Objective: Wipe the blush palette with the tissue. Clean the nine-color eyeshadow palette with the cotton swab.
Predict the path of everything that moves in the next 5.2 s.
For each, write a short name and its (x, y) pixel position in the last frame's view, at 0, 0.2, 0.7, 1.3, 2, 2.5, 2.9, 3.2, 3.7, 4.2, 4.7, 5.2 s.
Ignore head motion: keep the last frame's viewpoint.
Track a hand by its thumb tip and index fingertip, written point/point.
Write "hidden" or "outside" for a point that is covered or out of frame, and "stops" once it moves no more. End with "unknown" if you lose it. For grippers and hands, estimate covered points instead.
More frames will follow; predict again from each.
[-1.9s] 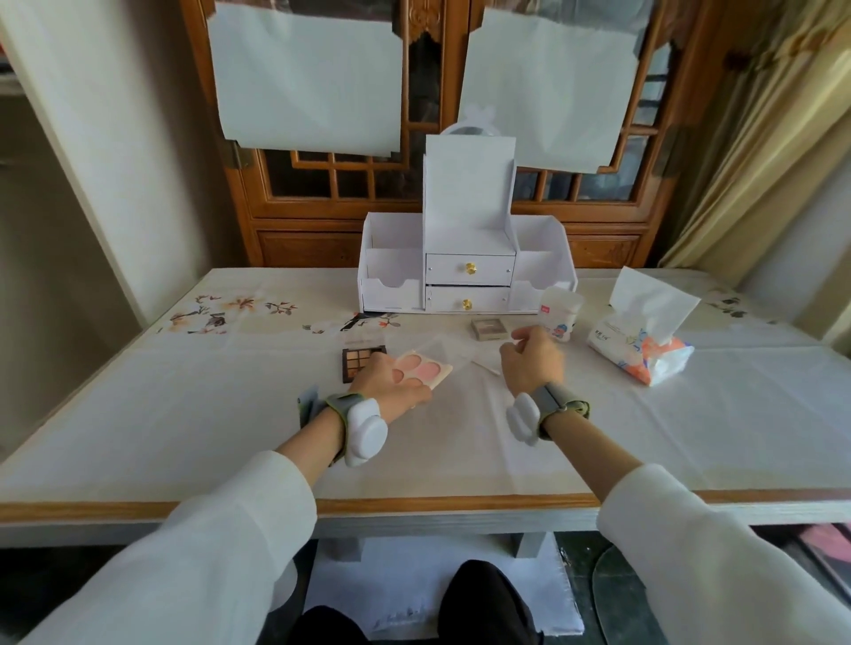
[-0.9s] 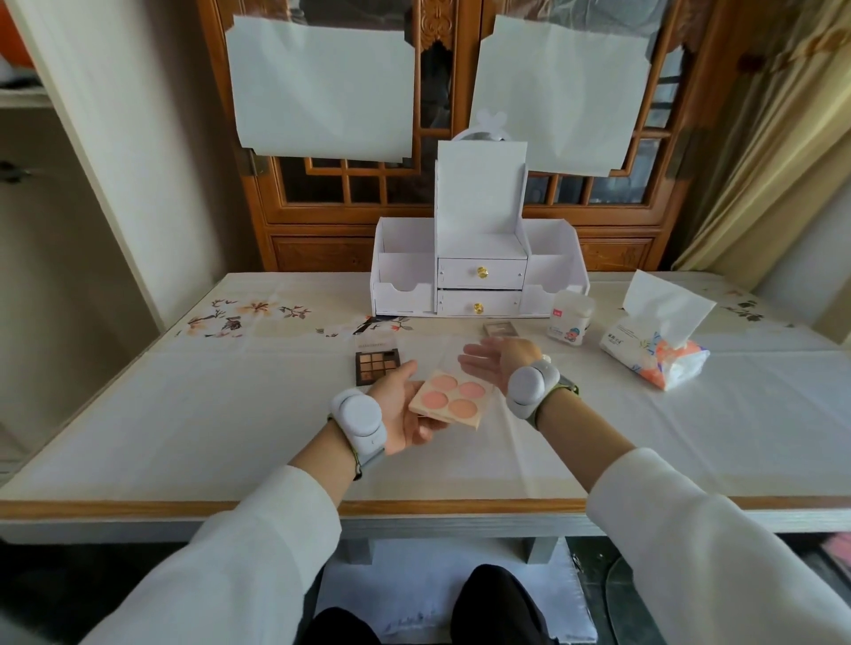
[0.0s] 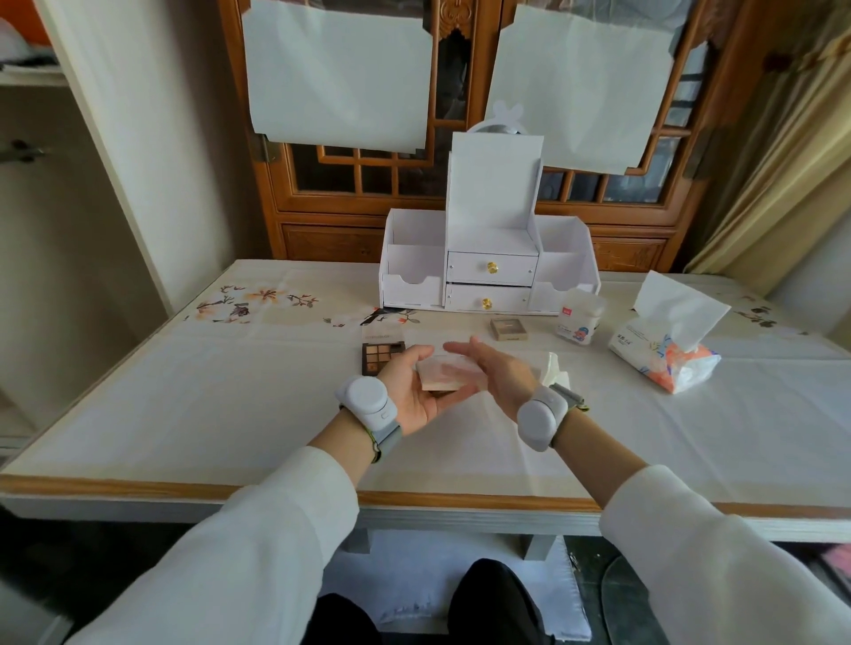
pink blush palette: (449, 372) (448, 366) (449, 364) (448, 326) (458, 329) stops
nine-color eyeshadow palette: (383, 356) (383, 356) (383, 356) (383, 356) (383, 356) (383, 356) (392, 364) (420, 384) (437, 393) stops
cotton swab: (497, 362) (497, 362) (497, 362) (497, 362) (497, 362) (497, 362) (497, 362) (497, 362) (497, 362) (462, 356) (428, 350) (449, 352)
left hand: (437, 348)/(463, 363) (439, 360)/(460, 358) (451, 373)/(460, 365) (443, 313)/(447, 313) (455, 302)/(450, 312) (349, 314)/(348, 327) (368, 333)/(362, 349) (395, 347)/(388, 362) (402, 359)/(399, 374) (407, 372)/(410, 377) (430, 357)/(431, 368) (400, 358)/(393, 369)
right hand: (465, 338)/(441, 348) (459, 354)/(452, 364) (464, 367)/(470, 358) (469, 333)/(467, 338) (478, 329)/(482, 337) (426, 349)/(422, 354) (423, 355)/(422, 367) (450, 371)/(453, 379) (501, 360)/(503, 361) (491, 364)/(500, 372) (439, 346)/(439, 351) (466, 358)/(464, 360)

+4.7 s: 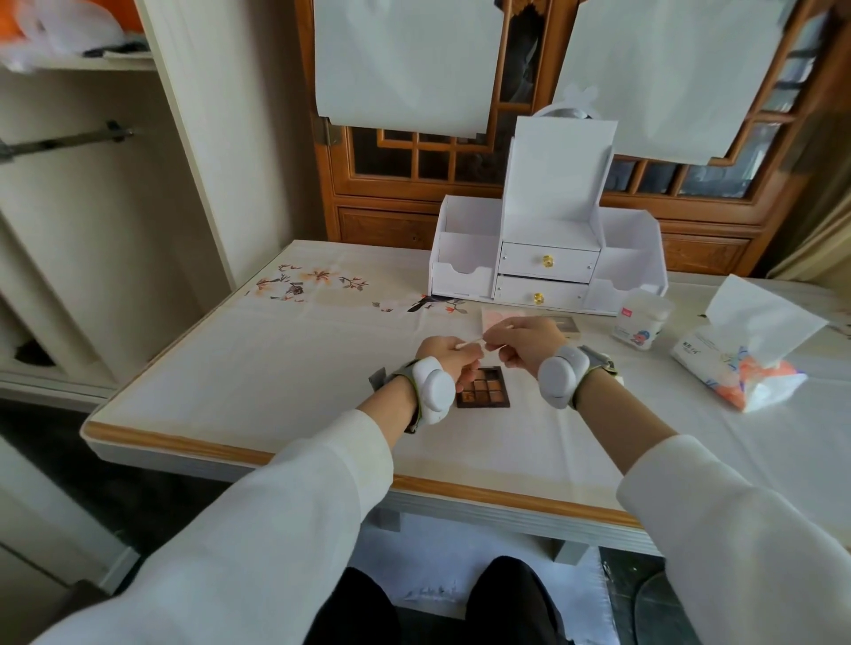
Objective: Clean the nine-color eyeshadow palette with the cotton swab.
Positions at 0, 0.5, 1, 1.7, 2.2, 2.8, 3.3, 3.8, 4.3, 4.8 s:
nine-color eyeshadow palette: (483, 387) (483, 387) (485, 383) (471, 356) (485, 353) (484, 336) (491, 332) (494, 334) stops
cotton swab: (476, 343) (496, 346) (508, 331) (501, 312) (516, 304) (519, 292) (515, 301) (507, 304) (499, 308) (498, 308)
left hand: (477, 350)/(478, 361) (447, 348)/(438, 359) (451, 360)/(451, 353) (447, 319)/(475, 336) (454, 323)/(490, 330) (460, 300)/(492, 298) (471, 299)/(503, 304) (480, 305)/(510, 304) (480, 302)/(513, 302) (484, 305)/(516, 309)
right hand: (488, 339)/(487, 344) (514, 353)/(512, 356) (511, 350)/(509, 355) (498, 334)/(495, 335) (514, 326)/(510, 326) (522, 312)/(520, 316) (534, 323)/(520, 320) (529, 315)/(519, 315) (523, 320)/(513, 320) (521, 320)/(511, 319)

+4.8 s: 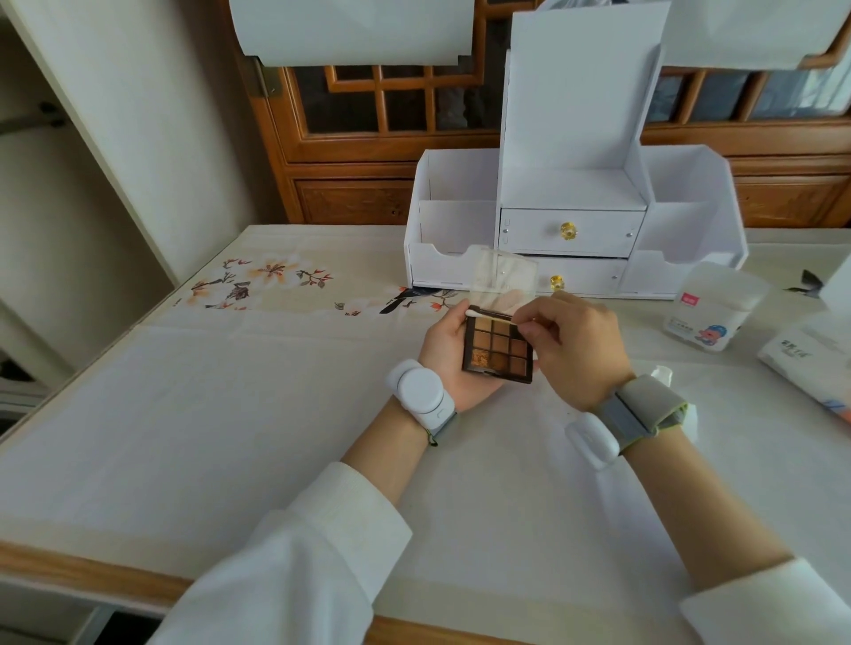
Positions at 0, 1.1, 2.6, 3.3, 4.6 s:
cotton swab: (492, 318) (498, 320) (505, 310) (515, 316) (531, 313)
right hand: (532, 323)/(517, 322) (538, 322)/(525, 323) (553, 311)/(536, 313) (562, 313)/(546, 313) (580, 311)/(564, 314)

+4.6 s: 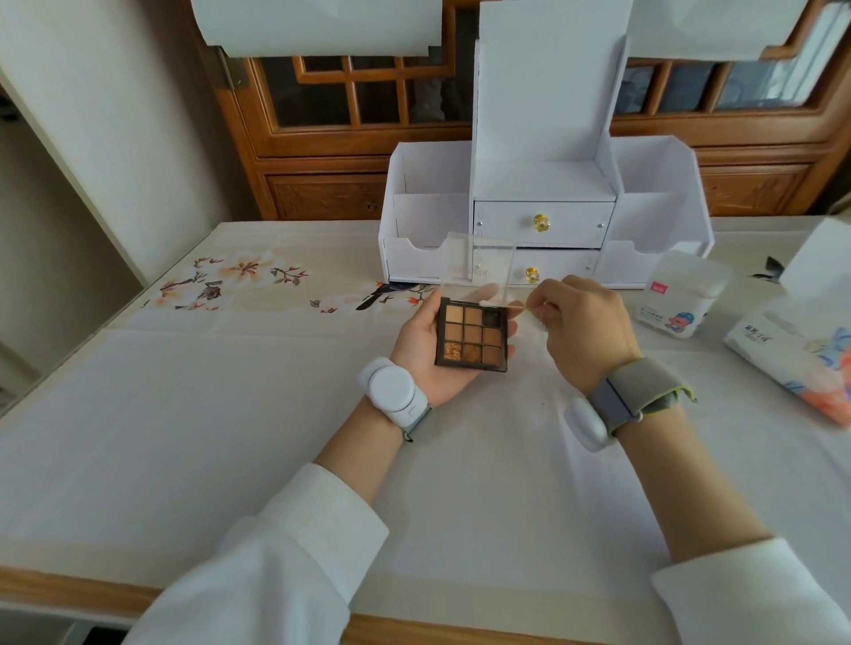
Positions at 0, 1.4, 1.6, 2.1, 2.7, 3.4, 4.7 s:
nine-color eyeshadow palette: (472, 335) (455, 322) (463, 327) (465, 328) (461, 326) (448, 320) (415, 306)
cotton swab: (505, 306) (510, 319) (509, 309) (513, 304) (508, 312) (501, 330) (450, 330)
left hand: (447, 290)/(500, 295) (423, 286)/(477, 283) (430, 287)/(487, 288) (434, 287)/(490, 288) (427, 286)/(483, 284) (414, 282)/(468, 280) (362, 286)/(422, 266)
right hand: (553, 303)/(538, 306) (549, 317)/(536, 319) (552, 310)/(539, 312) (555, 309)/(539, 310) (547, 312)/(531, 318) (539, 327)/(524, 334) (476, 347)/(471, 355)

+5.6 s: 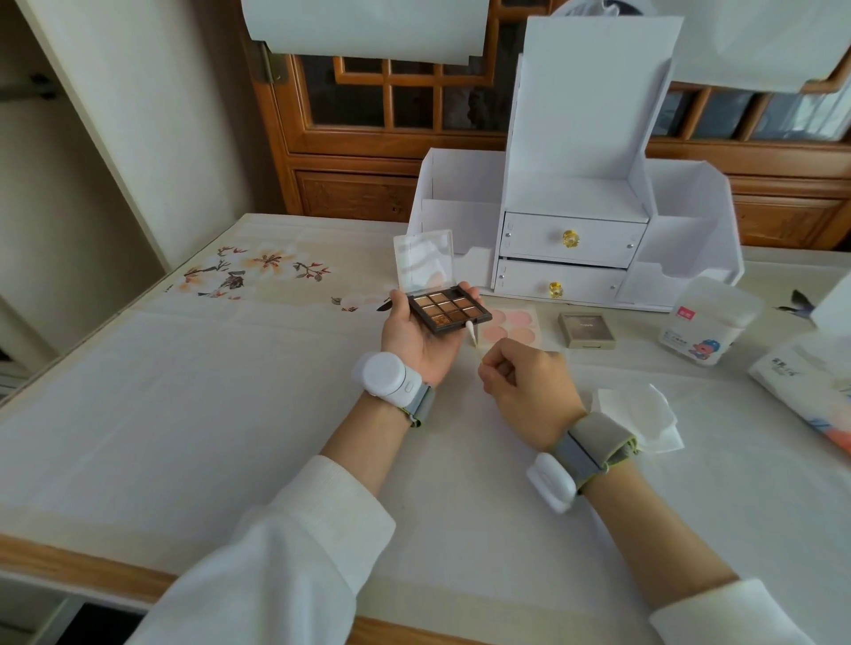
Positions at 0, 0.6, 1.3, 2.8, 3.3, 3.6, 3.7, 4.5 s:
nine-color eyeshadow palette: (448, 309) (450, 314) (485, 347) (480, 346) stops
cotton swab: (475, 338) (474, 329) (505, 320) (495, 339) (490, 348) (485, 359) (486, 356) (512, 323)
left hand: (398, 286)/(455, 277) (405, 281)/(468, 282) (464, 291)/(524, 323) (460, 292)/(517, 314) (452, 293)/(505, 312) (446, 290)/(497, 311) (447, 290)/(496, 311) (452, 290)/(513, 312)
right hand: (488, 368)/(483, 372) (498, 351)/(493, 356) (546, 331)/(533, 331) (533, 343)/(521, 341) (528, 349)/(519, 352) (529, 355)/(515, 359) (528, 353)/(516, 357) (554, 326)/(543, 331)

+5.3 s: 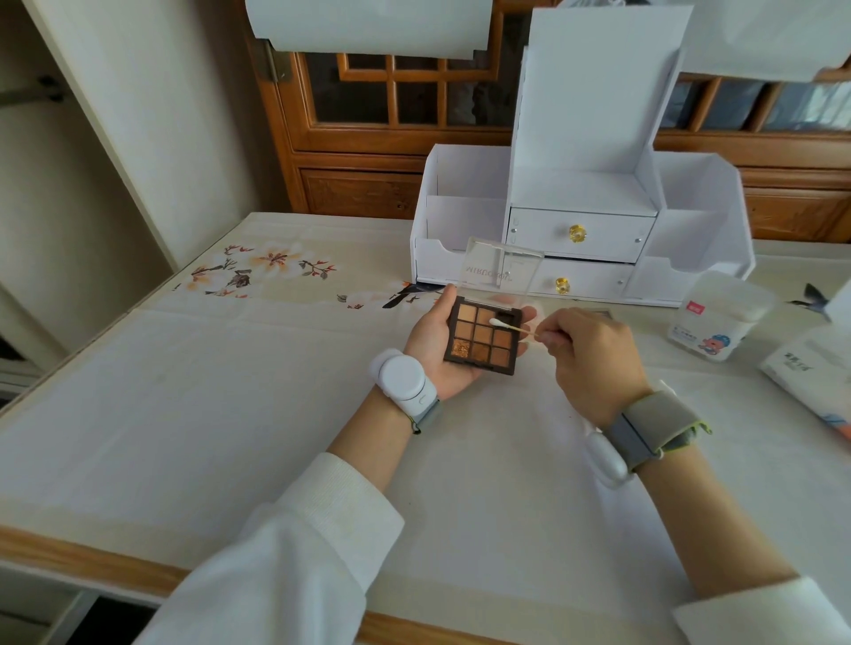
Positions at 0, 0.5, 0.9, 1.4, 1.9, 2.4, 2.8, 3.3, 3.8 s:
nine-color eyeshadow palette: (483, 335) (482, 336) (478, 332) (470, 327) (473, 326) stops
cotton swab: (512, 327) (510, 333) (505, 341) (501, 353) (502, 348) (511, 322) (486, 320) (471, 324) (467, 330)
left hand: (455, 286)/(518, 306) (452, 286)/(512, 305) (446, 287)/(506, 302) (436, 284)/(497, 296) (441, 281)/(499, 293) (438, 283)/(500, 292) (439, 281)/(487, 284) (446, 282)/(481, 280) (450, 283)/(484, 277)
right hand: (554, 330)/(544, 336) (550, 336)/(541, 342) (545, 340)/(533, 346) (544, 349)/(530, 359) (546, 345)/(532, 351) (551, 330)/(543, 336) (512, 335)/(508, 342) (497, 342)/(491, 351) (495, 348)/(489, 359)

